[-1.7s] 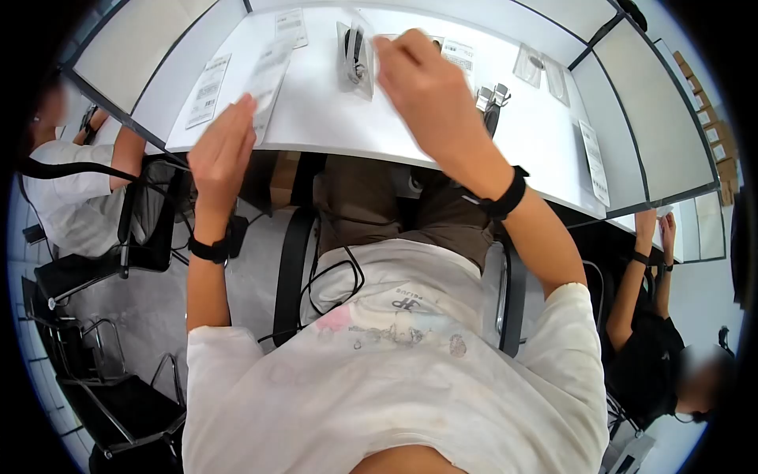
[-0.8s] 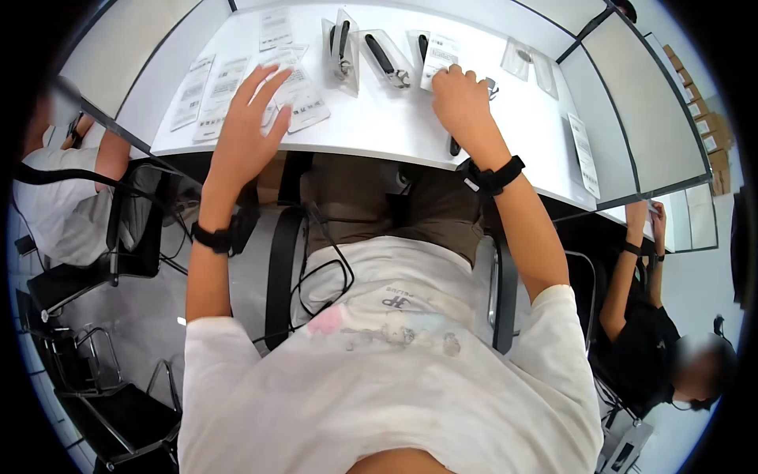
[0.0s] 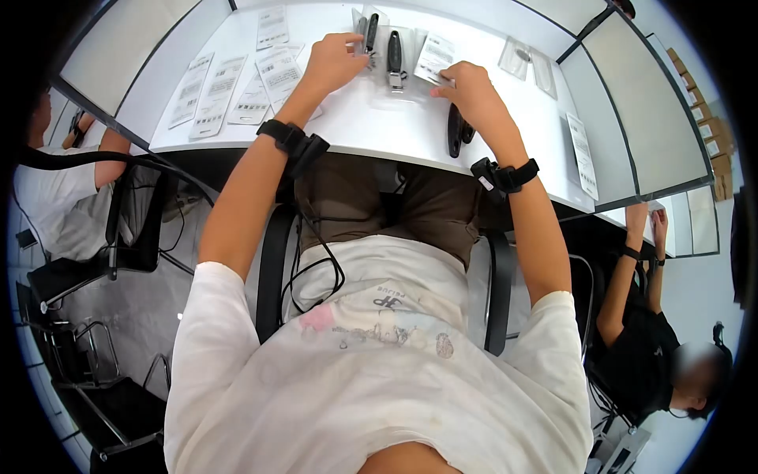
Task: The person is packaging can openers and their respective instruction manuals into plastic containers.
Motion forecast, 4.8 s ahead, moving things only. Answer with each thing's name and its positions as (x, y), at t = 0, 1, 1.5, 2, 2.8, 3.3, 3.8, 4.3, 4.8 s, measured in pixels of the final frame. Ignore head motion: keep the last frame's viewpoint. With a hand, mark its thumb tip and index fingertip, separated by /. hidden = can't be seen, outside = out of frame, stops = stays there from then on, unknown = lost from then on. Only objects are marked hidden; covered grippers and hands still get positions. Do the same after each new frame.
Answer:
white printed instruction card: (434, 58) (461, 52) (485, 41) (312, 79) (321, 104) stops
black-handled can opener with label: (361, 32) (394, 39) (394, 39) (394, 39) (386, 25) hidden hidden hidden hidden
black-handled can opener with label: (372, 38) (408, 43) (408, 43) (408, 43) (395, 26) (393, 21) hidden hidden hidden
black-handled can opener with label: (396, 60) (396, 60) (396, 60) (396, 60) (404, 54) (381, 37) (388, 63) (390, 66) hidden
black-handled can opener with label: (400, 44) (400, 44) (400, 44) (400, 44) (449, 51) (428, 45) (412, 26) (428, 34) (432, 24)
clear plastic blister tray: (359, 34) (389, 43) (389, 43) (389, 43) (385, 25) hidden hidden hidden hidden
clear plastic blister tray: (373, 39) (408, 46) (408, 46) (408, 46) (396, 26) (393, 20) hidden hidden hidden
clear plastic blister tray: (396, 62) (396, 62) (396, 62) (396, 62) (405, 56) (381, 40) (392, 67) (393, 71) hidden
clear plastic blister tray: (412, 52) (412, 52) (412, 52) (412, 52) (438, 55) (423, 55) (405, 45) (421, 40) (425, 29)
left hand: (368, 54)/(361, 34) (301, 101)/(289, 74) (263, 108)/(260, 95) (271, 114)/(272, 91) (394, 62)/(393, 33) (363, 37)/(385, 19) (368, 4)/outside (394, 46)/(356, 35) (394, 21)/(387, 17)
right hand: (433, 84)/(444, 76) (456, 49)/(485, 35) (488, 32)/(500, 31) (317, 75)/(321, 59) (432, 66)/(446, 61) (440, 63)/(430, 48) (391, 29)/(410, 29) (412, 48)/(434, 36) (451, 32)/(451, 18)

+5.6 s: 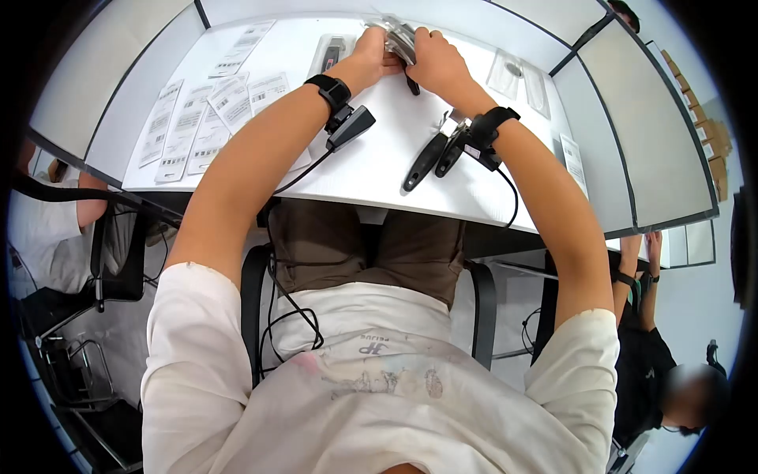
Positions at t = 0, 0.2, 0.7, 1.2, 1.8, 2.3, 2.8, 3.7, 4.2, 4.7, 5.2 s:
black-handled can opener: (452, 150) (452, 150) (452, 150) (452, 150) (452, 150) (452, 150) (452, 150) (509, 152) stops
black-handled can opener: (430, 154) (430, 154) (430, 154) (430, 154) (430, 154) (430, 154) (430, 154) (488, 168) (493, 160) stops
black-handled can opener with label: (330, 58) (330, 58) (330, 58) (330, 58) (330, 58) (330, 58) (329, 62) (314, 94) (342, 105) (349, 122) (351, 121)
black-handled can opener with label: (403, 62) (404, 61) (411, 60) (405, 67) (385, 69) (379, 67) (371, 64) (353, 85) (374, 95) (392, 114) (393, 114)
black-handled can opener with label: hidden hidden hidden hidden (420, 71) (415, 72) (403, 76) (386, 93) (404, 113) (427, 137) (433, 141)
black-handled can opener with label: hidden hidden hidden hidden (425, 62) (453, 61) (426, 74) (419, 91) (437, 101) (458, 124) (459, 127)
clear plastic blister tray: (330, 56) (330, 56) (330, 56) (330, 56) (330, 56) (330, 56) (328, 63) (317, 92) (340, 103) (350, 117) (353, 105)
clear plastic blister tray: (400, 53) (404, 61) (411, 63) (406, 70) (384, 70) (377, 69) (371, 67) (353, 87) (375, 98) (394, 116) (395, 108)
clear plastic blister tray: hidden hidden hidden hidden (420, 73) (416, 75) (403, 77) (386, 94) (404, 116) (427, 136) (430, 127)
clear plastic blister tray: hidden hidden hidden hidden (425, 62) (453, 62) (427, 75) (420, 94) (437, 101) (458, 121) (462, 116)
left hand: (390, 35)/(401, 41) (388, 29)/(394, 39) (391, 39)/(390, 48) (394, 52)/(388, 32) (389, 71)/(385, 36) (382, 75)/(374, 43) (407, 77)/(398, 45) (378, 79)/(371, 41) (401, 122)/(393, 83) (404, 138)/(381, 103) (403, 128)/(368, 104)
right hand: (414, 63)/(421, 35) (392, 63)/(417, 49) (402, 64)/(422, 44) (452, 56)/(449, 49) (410, 58)/(428, 64) (440, 59)/(457, 65) (399, 61)/(412, 64) (476, 144)/(486, 113) (405, 120)/(418, 94) (416, 138)/(451, 130) (428, 129)/(459, 126)

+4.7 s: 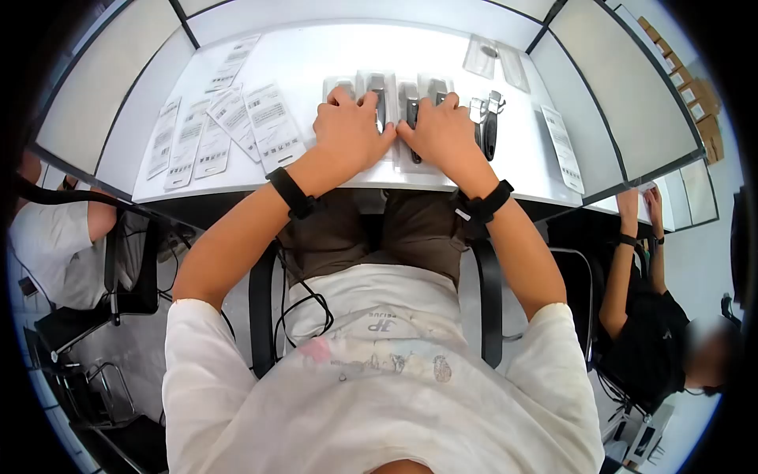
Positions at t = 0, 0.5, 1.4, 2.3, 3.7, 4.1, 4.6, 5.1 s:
black-handled can opener: (491, 126) (491, 126) (491, 126) (532, 118) (266, 89) (308, 92) (324, 106) (300, 93)
clear plastic blister tray: (338, 107) (339, 97) (357, 44) (350, 41) stops
clear plastic blister tray: (378, 104) (378, 97) (383, 43) (367, 36) (355, 4) (316, 106) (329, 122) (288, 100)
clear plastic blister tray: (412, 121) (414, 112) (411, 44) stops
clear plastic blister tray: (439, 104) (442, 98) (436, 46) stops
left hand: (391, 124)/(366, 96) (388, 115)/(355, 98) (376, 30)/(350, 7) (429, 151)/(430, 144) (249, 71)/(264, 68) (296, 68)/(294, 72) (306, 72)/(315, 70) (268, 67)/(296, 62)
right hand: (402, 123)/(434, 113) (411, 113)/(441, 108) (421, 16)/(435, 16) (527, 131)/(528, 144) (359, 19)/(349, 2) (342, 140)/(342, 77) (350, 160)/(345, 101) (333, 144)/(335, 101)

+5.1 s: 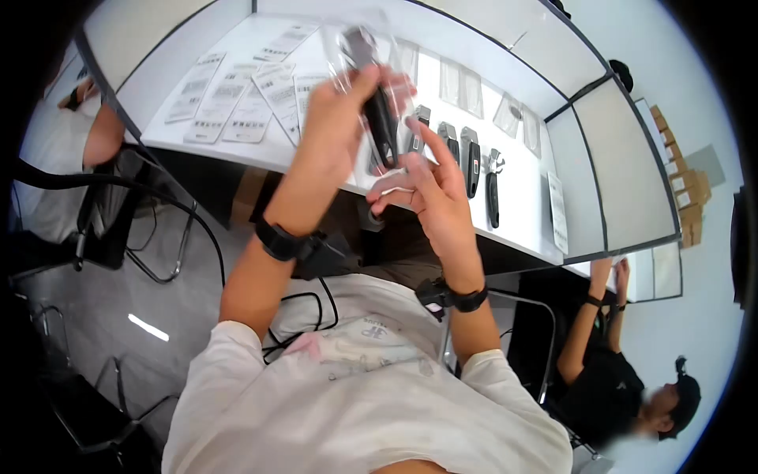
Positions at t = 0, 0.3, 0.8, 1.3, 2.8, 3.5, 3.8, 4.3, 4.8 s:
white printed instruction card: (310, 107) (319, 126) (437, 117) (546, 112) (530, 162) (515, 175) (499, 178) (437, 199) (491, 166)
black-handled can opener: (374, 97) (263, 63) (303, 65) (400, 139) (388, 159) (393, 169) (415, 195) hidden hidden
clear plastic blister tray: (372, 101) (267, 74) (303, 79) (402, 151) (409, 175) (411, 189) (421, 219) (439, 211) (498, 172)
left hand: (373, 63)/(388, 69) (244, 28)/(265, 23) (277, 30)/(300, 34) (422, 121)/(423, 122) (414, 171)/(418, 150) (424, 181)/(426, 166) (437, 203)/(463, 172) (457, 188)/(459, 164) (448, 157)/(460, 139)
right hand: (408, 157)/(409, 118) (312, 182)/(332, 135) (421, 127)/(412, 115) (588, 161)/(579, 156) (589, 188)/(606, 167) (584, 188)/(599, 164) (566, 176)/(578, 151) (516, 168)/(507, 143) (554, 168)/(558, 156)

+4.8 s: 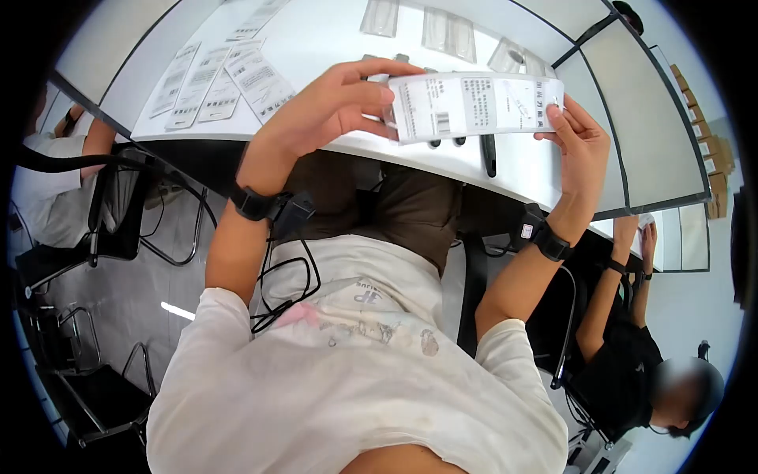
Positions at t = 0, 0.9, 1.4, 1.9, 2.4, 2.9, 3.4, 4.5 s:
white printed instruction card: (476, 105) (470, 89) (451, 92) (430, 85) (713, 271) hidden hidden hidden
clear plastic blister tray: (471, 105) (465, 86) (448, 90) (430, 84) (713, 271) hidden hidden hidden
left hand: (394, 91)/(420, 74) (369, 71)/(367, 59) (358, 80)/(355, 55) (348, 69)/(347, 40) (350, 42)/(400, 48) (370, 58)/(404, 76) (375, 67)/(403, 81) (391, 102)/(432, 84)
right hand: (550, 102)/(556, 90) (573, 118)/(551, 104) (537, 128)/(526, 103) (508, 112)/(505, 102) (689, 273)/(689, 257) (616, 213)/(614, 205) (578, 154)/(595, 153) (490, 137)/(466, 84)

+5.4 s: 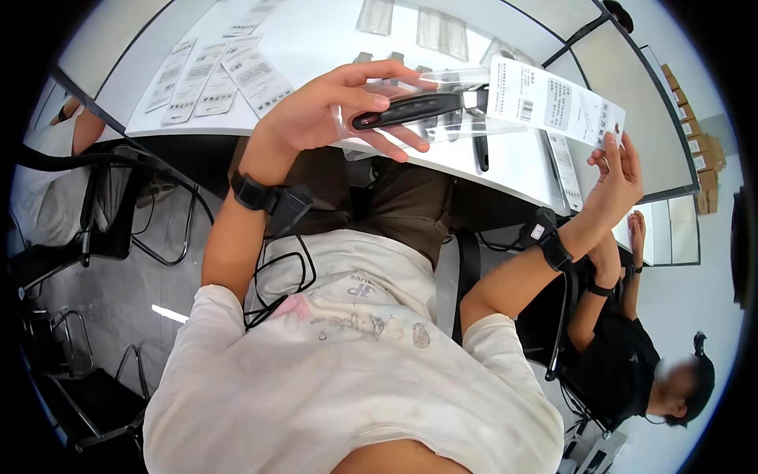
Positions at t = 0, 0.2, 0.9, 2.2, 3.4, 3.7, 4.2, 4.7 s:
can opener in clear blister pack: (423, 109) (423, 112) (426, 116) (426, 115) (473, 110) (474, 116) (614, 106) hidden
white printed backing card: (557, 103) (563, 115) (580, 137) (508, 107) (481, 111) (483, 118) (614, 106) hidden
left hand: (390, 97)/(432, 82) (387, 97)/(428, 86) (377, 100)/(421, 87) (385, 72)/(434, 88) (396, 88)/(406, 73) (401, 89)/(409, 81) (409, 73)/(438, 59) (420, 84)/(443, 94)
right hand: (608, 132)/(615, 126) (615, 140)/(624, 133) (630, 162)/(636, 155) (592, 122)/(592, 109) (567, 139)/(556, 125) (575, 160)/(562, 132) (640, 166)/(638, 175) (625, 225)/(622, 216)

